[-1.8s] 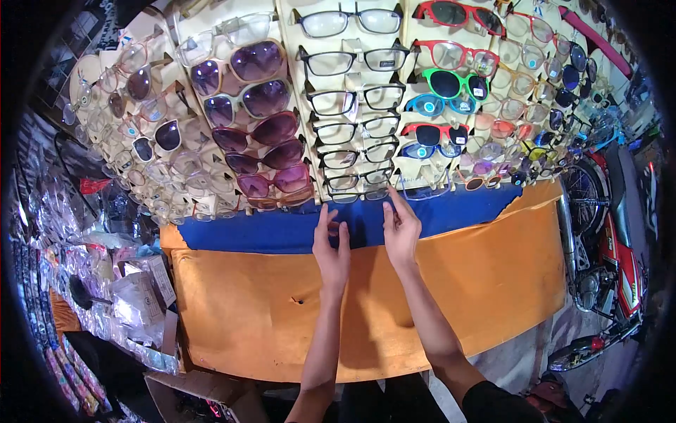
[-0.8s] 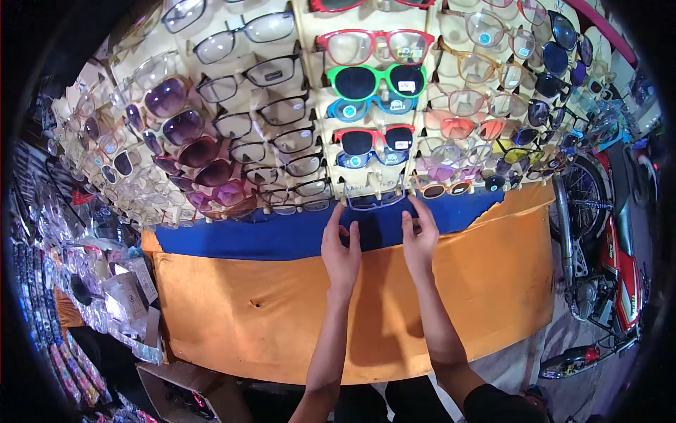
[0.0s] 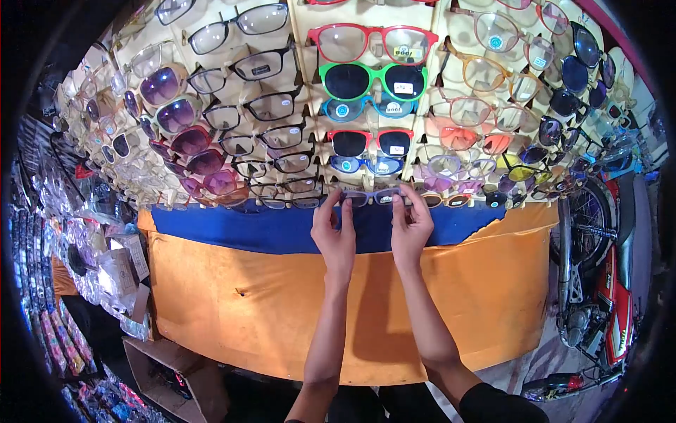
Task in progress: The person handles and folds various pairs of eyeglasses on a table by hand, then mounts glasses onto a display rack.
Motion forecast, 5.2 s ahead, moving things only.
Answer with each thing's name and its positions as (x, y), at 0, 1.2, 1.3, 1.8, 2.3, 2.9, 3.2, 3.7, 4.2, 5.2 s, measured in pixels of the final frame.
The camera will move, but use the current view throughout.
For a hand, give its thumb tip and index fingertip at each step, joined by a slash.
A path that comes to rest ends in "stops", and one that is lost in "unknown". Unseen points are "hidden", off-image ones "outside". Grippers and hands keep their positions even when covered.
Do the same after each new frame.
dark blue kids' eyeglasses: (367, 165) (367, 167) (367, 170) (370, 178) stops
small red sunglasses with white sticker: (371, 143) (371, 143) (371, 143) (371, 143) (371, 143) (371, 161) stops
light blue kids' eyeglasses: (367, 108) (367, 108) (367, 108) (367, 108) (367, 108) (367, 108) (367, 108) (370, 107) (373, 131) (376, 127)
left hand: (347, 204)/(336, 191) (341, 172)/(332, 159) (342, 172)/(333, 158) (346, 183)/(335, 168) (339, 167)/(321, 150) (349, 171)/(331, 152) (339, 172)/(318, 153) (350, 122)/(326, 101) (351, 147)/(326, 120) (340, 102)/(319, 78)
right hand: (397, 198)/(400, 189) (396, 176)/(398, 163) (397, 177)/(399, 162) (400, 184)/(402, 170) (417, 164)/(420, 145) (403, 171)/(405, 150) (419, 160)/(423, 141) (402, 117)/(410, 97) (405, 147)/(415, 120) (416, 92)/(424, 69)

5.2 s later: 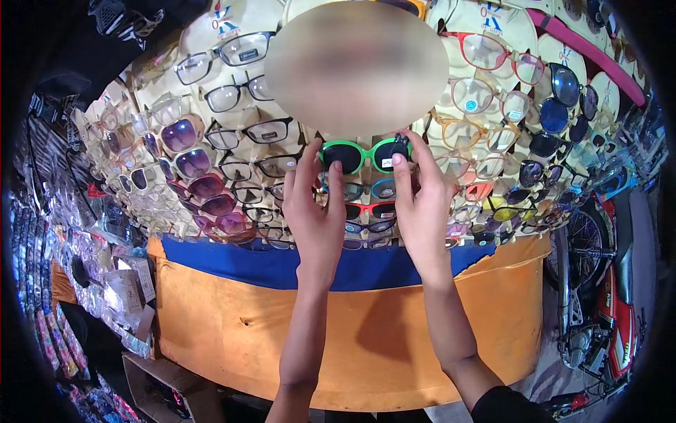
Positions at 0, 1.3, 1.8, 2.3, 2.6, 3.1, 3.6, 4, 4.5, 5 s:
orange-framed sunglasses: hidden (363, 16) (363, 16) (363, 16) (363, 16) (363, 16) (361, 15) (363, 26) (364, 39) (366, 40)
left hand: (336, 167)/(319, 145) (333, 119)/(319, 100) (327, 136)/(307, 102) (318, 61)/(299, 47) (320, 73)/(302, 58) (312, 82)/(299, 60) (314, 17)/(294, 16) (316, 23)/(296, 7) (321, 47)/(293, 11) (333, 166)/(300, 125)
right hand: (400, 157)/(408, 134) (417, 115)/(418, 93) (426, 129)/(425, 98) (420, 56)/(428, 43) (424, 65)/(433, 35) (428, 78)/(433, 53) outside (418, 11)/outside (423, 42)/(427, 10) (444, 236)/(456, 202)

